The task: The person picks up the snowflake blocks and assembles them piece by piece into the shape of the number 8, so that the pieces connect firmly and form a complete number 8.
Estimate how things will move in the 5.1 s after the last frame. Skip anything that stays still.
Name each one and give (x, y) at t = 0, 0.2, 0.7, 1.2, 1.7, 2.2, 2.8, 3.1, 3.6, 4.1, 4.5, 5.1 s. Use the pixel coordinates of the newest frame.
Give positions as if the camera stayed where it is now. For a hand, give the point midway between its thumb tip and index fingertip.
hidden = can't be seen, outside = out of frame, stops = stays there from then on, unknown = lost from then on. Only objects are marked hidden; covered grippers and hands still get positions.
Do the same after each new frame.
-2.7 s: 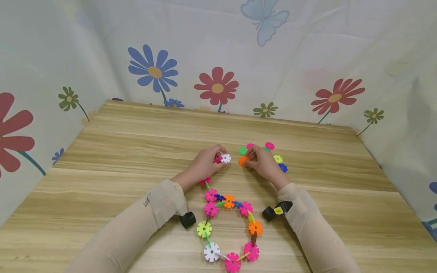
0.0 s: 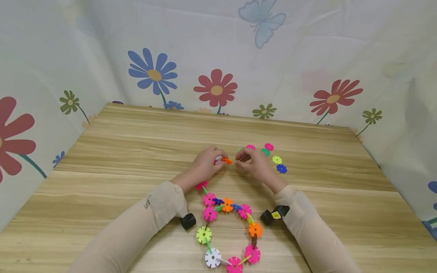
teal snowflake block: (266, 152) (265, 151) (265, 151) (264, 150) (264, 151) (263, 152) (248, 160) (240, 163) (236, 165) (235, 164) stops
right hand: (232, 160) (238, 157) (251, 153) (258, 150) (259, 151) (260, 149) (247, 158) (237, 162) (234, 164) (232, 164) (232, 163) (231, 161)

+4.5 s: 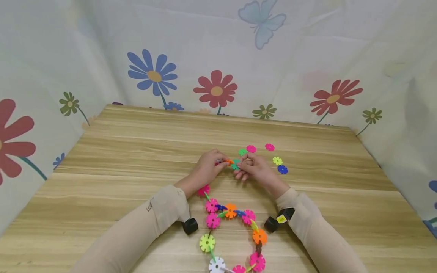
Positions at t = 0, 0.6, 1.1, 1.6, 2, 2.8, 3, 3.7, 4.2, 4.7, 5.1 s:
orange snowflake block: (229, 162) (226, 163) (222, 163) stops
yellow snowflake block: (277, 161) (277, 161) (277, 161) (277, 161) (277, 160) (277, 160) (277, 160) (257, 155) (237, 165) stops
right hand: (233, 164) (232, 162) (246, 157) (267, 153) (272, 159) (273, 158) (274, 158) (255, 156) (238, 166) (236, 167) (235, 167)

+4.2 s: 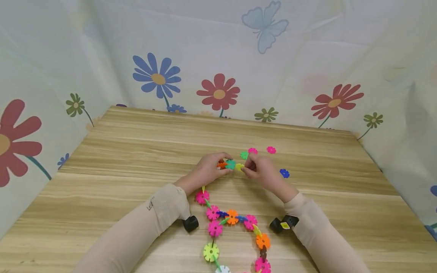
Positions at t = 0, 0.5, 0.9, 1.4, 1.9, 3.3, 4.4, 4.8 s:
right hand: (240, 169) (238, 169) (237, 169) (234, 168) (232, 168) (241, 154) (247, 160) (249, 153)

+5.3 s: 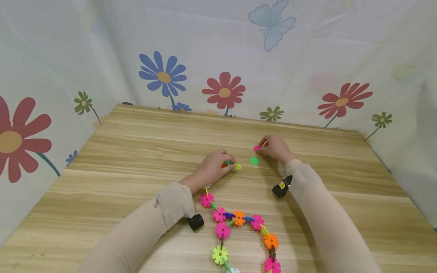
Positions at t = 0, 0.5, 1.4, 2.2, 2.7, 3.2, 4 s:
pink snowflake block: (257, 149) (259, 149) (251, 163) (246, 168) (245, 167) (241, 167) (238, 165)
right hand: (253, 148) (255, 146) (248, 161) (242, 166) (241, 165) (240, 164) (250, 159)

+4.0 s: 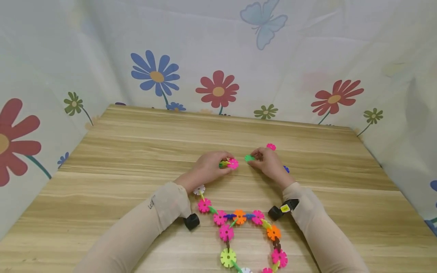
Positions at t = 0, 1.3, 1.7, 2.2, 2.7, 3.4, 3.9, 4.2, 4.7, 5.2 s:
multicolored snowflake block chain with loop: (240, 218) (241, 216) (239, 217) (238, 218) (240, 222) (241, 214) (243, 205) stops
green snowflake block: (249, 159) (242, 164) (240, 165) (239, 163) (237, 162) (231, 163) stops
pink snowflake block: (233, 163) (231, 162) (231, 161) (231, 160) (230, 161) (225, 160) (220, 158) stops
blue snowflake block: (287, 169) (287, 169) (287, 169) (287, 169) (287, 169) (284, 168) (282, 167) (284, 168) (279, 164) (252, 162)
right hand: (245, 158) (241, 166) (239, 167) (237, 166) (235, 167) (250, 160) (275, 165) (277, 168) (275, 161) (249, 160)

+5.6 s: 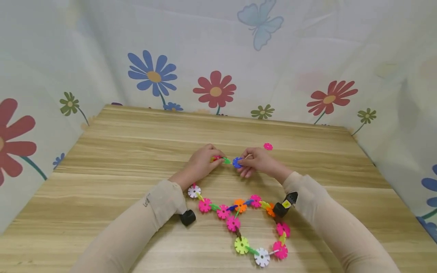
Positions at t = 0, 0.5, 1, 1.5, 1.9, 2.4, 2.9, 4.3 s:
blue snowflake block: (238, 163) (233, 163) (231, 164) (230, 163) (231, 164) (232, 165) (231, 164) (229, 162)
pink snowflake block: (268, 146) (268, 146) (268, 146) (268, 146) (268, 146) (266, 145) (267, 145) (239, 163)
left hand: (221, 158) (222, 159) (227, 164) stops
right hand: (235, 161) (230, 161) (229, 162) (246, 151) (263, 143) (263, 146) (263, 146) (238, 164)

